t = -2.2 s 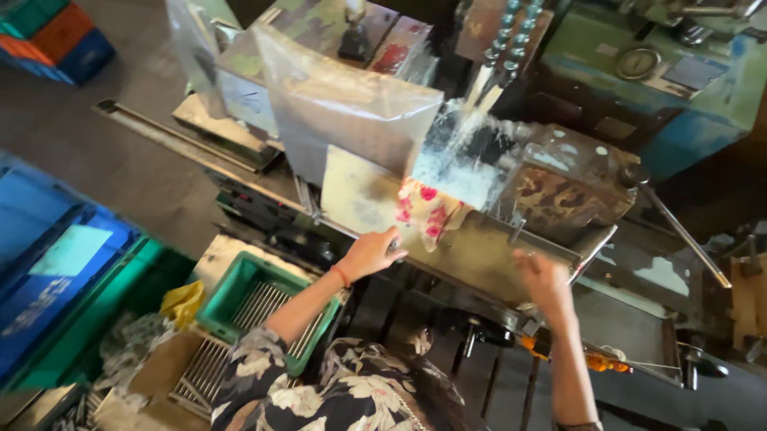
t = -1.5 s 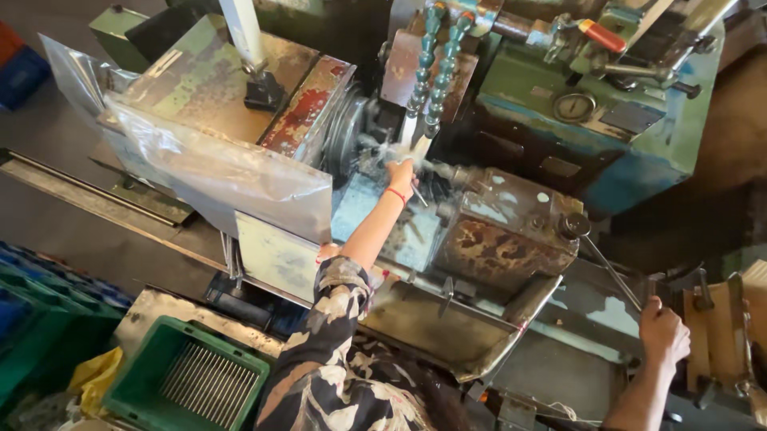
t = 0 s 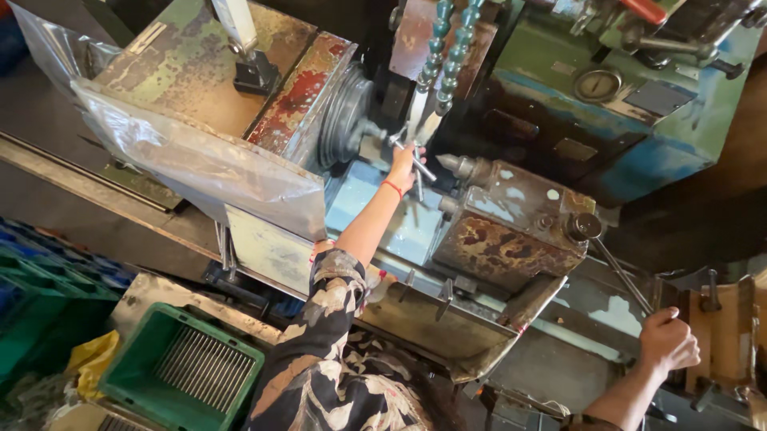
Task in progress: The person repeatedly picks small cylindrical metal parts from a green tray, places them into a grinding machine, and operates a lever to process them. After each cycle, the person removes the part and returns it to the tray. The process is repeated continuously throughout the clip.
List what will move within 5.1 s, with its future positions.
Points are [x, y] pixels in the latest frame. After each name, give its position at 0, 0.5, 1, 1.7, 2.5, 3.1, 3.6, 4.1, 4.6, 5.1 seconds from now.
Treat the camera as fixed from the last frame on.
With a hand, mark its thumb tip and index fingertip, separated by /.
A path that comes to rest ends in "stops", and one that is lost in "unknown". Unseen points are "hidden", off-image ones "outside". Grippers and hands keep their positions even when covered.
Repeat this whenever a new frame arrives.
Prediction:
long steel lever: [626, 281] [625, 281] [627, 280] [617, 284] [617, 304] stops
steel pin: [419, 186] [419, 154] [419, 165] [408, 149] [408, 152] [408, 152] hidden hidden hidden hidden
steel pin: [417, 164] [415, 159] [414, 168] [396, 151] [364, 204] [223, 330] [171, 379] [163, 388] [204, 364] [225, 395]
metal ring clamp (drive dog): [413, 151] [396, 135] [401, 142] [384, 137] [369, 149] hidden hidden hidden hidden hidden
metal ring clamp (drive dog): [397, 140] [392, 140] [395, 143] [376, 145] [359, 188] [210, 344] [155, 399] [129, 420] [161, 383] [283, 389]
left hand: [418, 131]/[416, 134] [427, 139]/[406, 131] [423, 141]/[409, 136] [415, 132]/[385, 126] [376, 202]/[375, 209] [227, 338]/[211, 346] [161, 381]/[161, 409] [147, 387]/[144, 414] [183, 382]/[193, 386] [199, 408]/[203, 398]
right hand: [678, 307]/[666, 326] [680, 307]/[668, 325] [680, 302]/[664, 325] [659, 305]/[648, 337] [505, 402]/[505, 406] [345, 350]/[339, 352] [201, 376]/[202, 388] [145, 417]/[150, 409] [181, 383]/[186, 378] [297, 406]/[304, 400]

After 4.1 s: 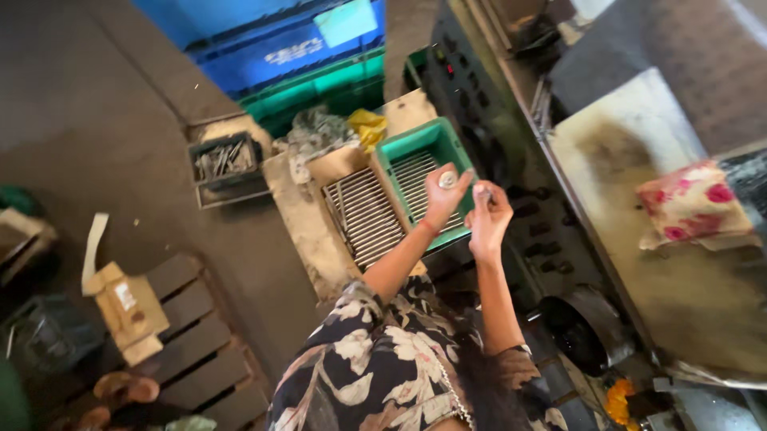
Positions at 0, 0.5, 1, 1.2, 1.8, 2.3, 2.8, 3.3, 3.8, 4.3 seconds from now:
steel pin: [447, 181] [481, 188] [448, 224] [434, 224] stops
steel pin: [342, 208] [342, 208] [342, 208] [342, 208] [371, 198] [489, 219] [513, 257] [468, 265] [533, 263] [488, 297]
metal ring clamp (drive dog): [452, 181] [496, 173] [576, 250] [574, 275] [543, 269] [512, 227] [519, 257] [526, 248] [537, 264] [545, 280]
left hand: [471, 169]/[455, 186] [496, 186]/[485, 195] [450, 214]/[452, 210] [369, 180]/[366, 178] [382, 202]/[379, 208] [494, 230]/[497, 211] [522, 273]/[517, 257] [538, 256]/[528, 252] [554, 285]/[546, 273] [554, 284]/[550, 277]
right hand: [478, 187]/[476, 185] [517, 184]/[515, 184] [589, 269]/[587, 270] [586, 291]/[586, 292] [553, 287]/[557, 283] [528, 246]/[529, 238] [537, 270]/[526, 270] [534, 268]/[540, 269] [548, 295]/[552, 285] [541, 311]/[527, 310]

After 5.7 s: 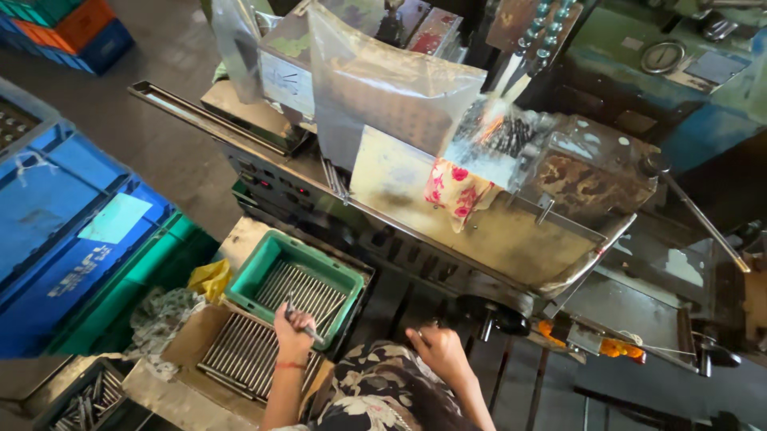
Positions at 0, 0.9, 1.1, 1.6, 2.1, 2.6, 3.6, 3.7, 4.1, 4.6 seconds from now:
long steel lever: [703, 219] [709, 201] [705, 197] [699, 197] stops
steel pin: [308, 330] [509, 141] [511, 135] [507, 135] [503, 136] [501, 135] [523, 105] [520, 107] [502, 102] [504, 100]
metal ring clamp (drive dog): hidden hidden hidden hidden hidden [478, 95] [495, 89] [492, 91] [473, 98] [472, 99]
metal ring clamp (drive dog): [290, 310] hidden hidden hidden hidden hidden [503, 88] [500, 90] [481, 93] [481, 93]
left hand: [282, 298]/[287, 313] [522, 105]/[518, 105] [513, 94]/[504, 97] [508, 92]/[498, 95] [503, 96]/[493, 95] [502, 98]/[492, 93] [521, 87]/[508, 83] [517, 89]/[503, 85] [501, 91]/[481, 89] [502, 89]/[481, 86]
right hand: [408, 334]/[428, 347] [739, 223]/[748, 241] [739, 221]/[728, 246] [742, 235]/[731, 250] [745, 238]/[725, 260] [747, 232]/[730, 253] [752, 234]/[738, 248] [759, 231]/[734, 252] [762, 232]/[735, 253] [740, 239]/[735, 256]

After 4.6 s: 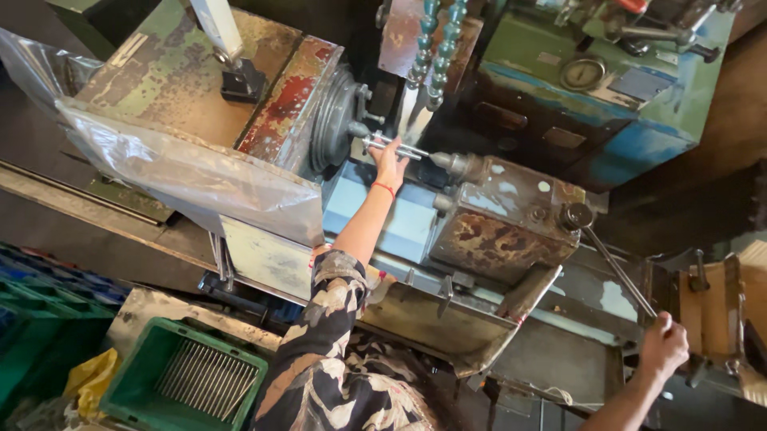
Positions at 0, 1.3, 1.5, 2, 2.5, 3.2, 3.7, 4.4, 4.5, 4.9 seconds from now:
steel pin: [395, 151] [202, 367] [183, 388] [156, 426] outside [191, 415] outside hidden hidden hidden
steel pin: [404, 146] [380, 185] [380, 185] hidden hidden hidden hidden hidden hidden hidden
metal ring clamp (drive dog): [369, 145] [208, 363] [190, 384] [162, 422] outside [157, 401] outside outside outside outside
left hand: [401, 133]/[379, 126] [222, 358]/[212, 365] [201, 370]/[200, 394] [171, 405]/[172, 430] outside [186, 418]/[201, 410] outside/[199, 421] outside outside outside
right hand: [671, 305]/[666, 318] [313, 363]/[309, 362] [228, 381]/[225, 395] [196, 406]/[202, 420] [185, 416]/[179, 422] [183, 399]/[181, 397] outside/[273, 427] outside outside outside

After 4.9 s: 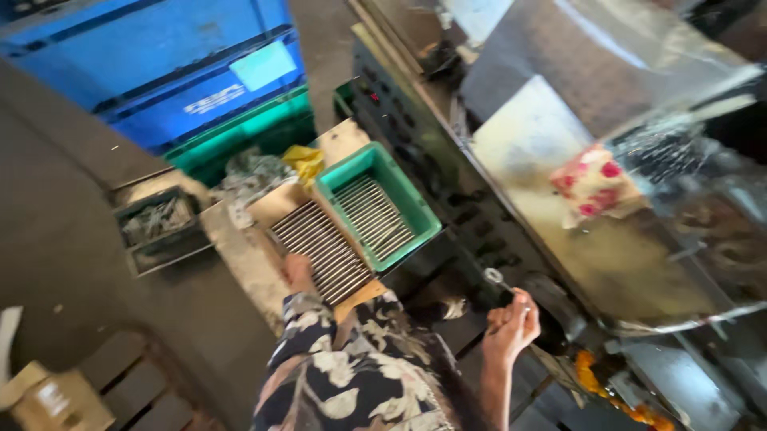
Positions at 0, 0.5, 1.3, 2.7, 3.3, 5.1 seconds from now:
steel pin: hidden hidden [282, 251] [470, 275] [446, 280] [642, 213]
metal ring clamp (drive dog): [496, 279] [501, 286] [497, 288] [490, 277] [498, 256] [700, 184]
left hand: [288, 248]/[290, 253] [290, 258]/[303, 258] [274, 237]/[291, 241] [486, 294]/[498, 273] [512, 262]/[505, 258] [718, 183]/[701, 188]
right hand: [523, 297]/[516, 293] [526, 306]/[520, 300] [521, 308]/[515, 302] [510, 282]/[494, 283] [508, 275]/[516, 274] outside/[756, 297]

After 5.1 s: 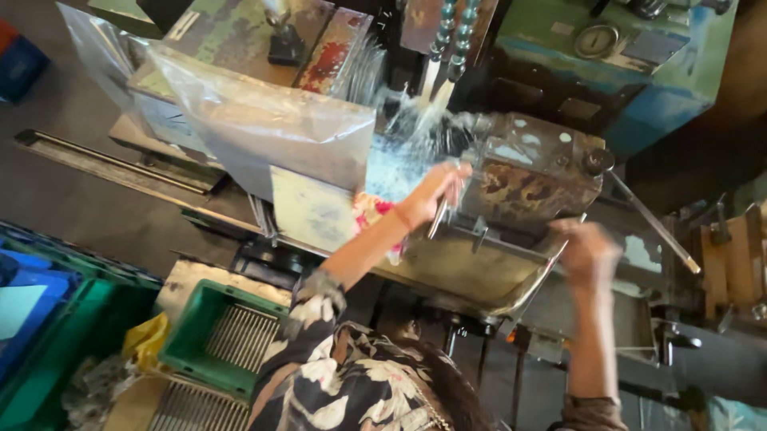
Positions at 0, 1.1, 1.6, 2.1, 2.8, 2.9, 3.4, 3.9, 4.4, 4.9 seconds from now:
long steel lever: [652, 220] [644, 207] [646, 206] [647, 204] [637, 211] [644, 207] [653, 217] [653, 217] hidden hidden
steel pin: hidden [438, 127] [441, 115] [435, 121] [421, 109] [428, 108] [433, 126] [303, 249] [250, 314] [259, 340]
steel pin: [437, 219] [440, 141] [446, 112] [440, 119] [433, 107] [434, 105] [434, 108] [434, 108] hidden hidden
metal ring clamp (drive dog): [459, 171] hidden [420, 99] [417, 101] [407, 99] [408, 98] [402, 101] [396, 105] hidden hidden
metal ring clamp (drive dog): hidden [421, 99] [414, 101] [413, 103] [401, 104] [402, 102] [415, 84] [306, 246] [237, 291] [254, 337]
small metal gauge: [479, 232] [479, 232] [479, 232] [479, 232] [479, 232] [479, 232] [479, 232] [479, 232] [456, 229] [274, 331]
left hand: [467, 166]/[460, 176] [446, 89]/[437, 88] [441, 91]/[427, 91] [437, 91]/[422, 93] [432, 84]/[408, 87] [430, 83]/[408, 88] [426, 91]/[425, 100] [319, 239]/[307, 251] [230, 288]/[249, 297] [240, 321]/[245, 308]
right hand: [568, 234]/[559, 234] [704, 230]/[693, 245] [714, 227]/[692, 248] [714, 228]/[693, 245] [689, 239]/[673, 258] [696, 236]/[682, 253] [556, 335]/[552, 335] [557, 265]/[561, 274] [450, 228]/[451, 229] [270, 329]/[282, 329]

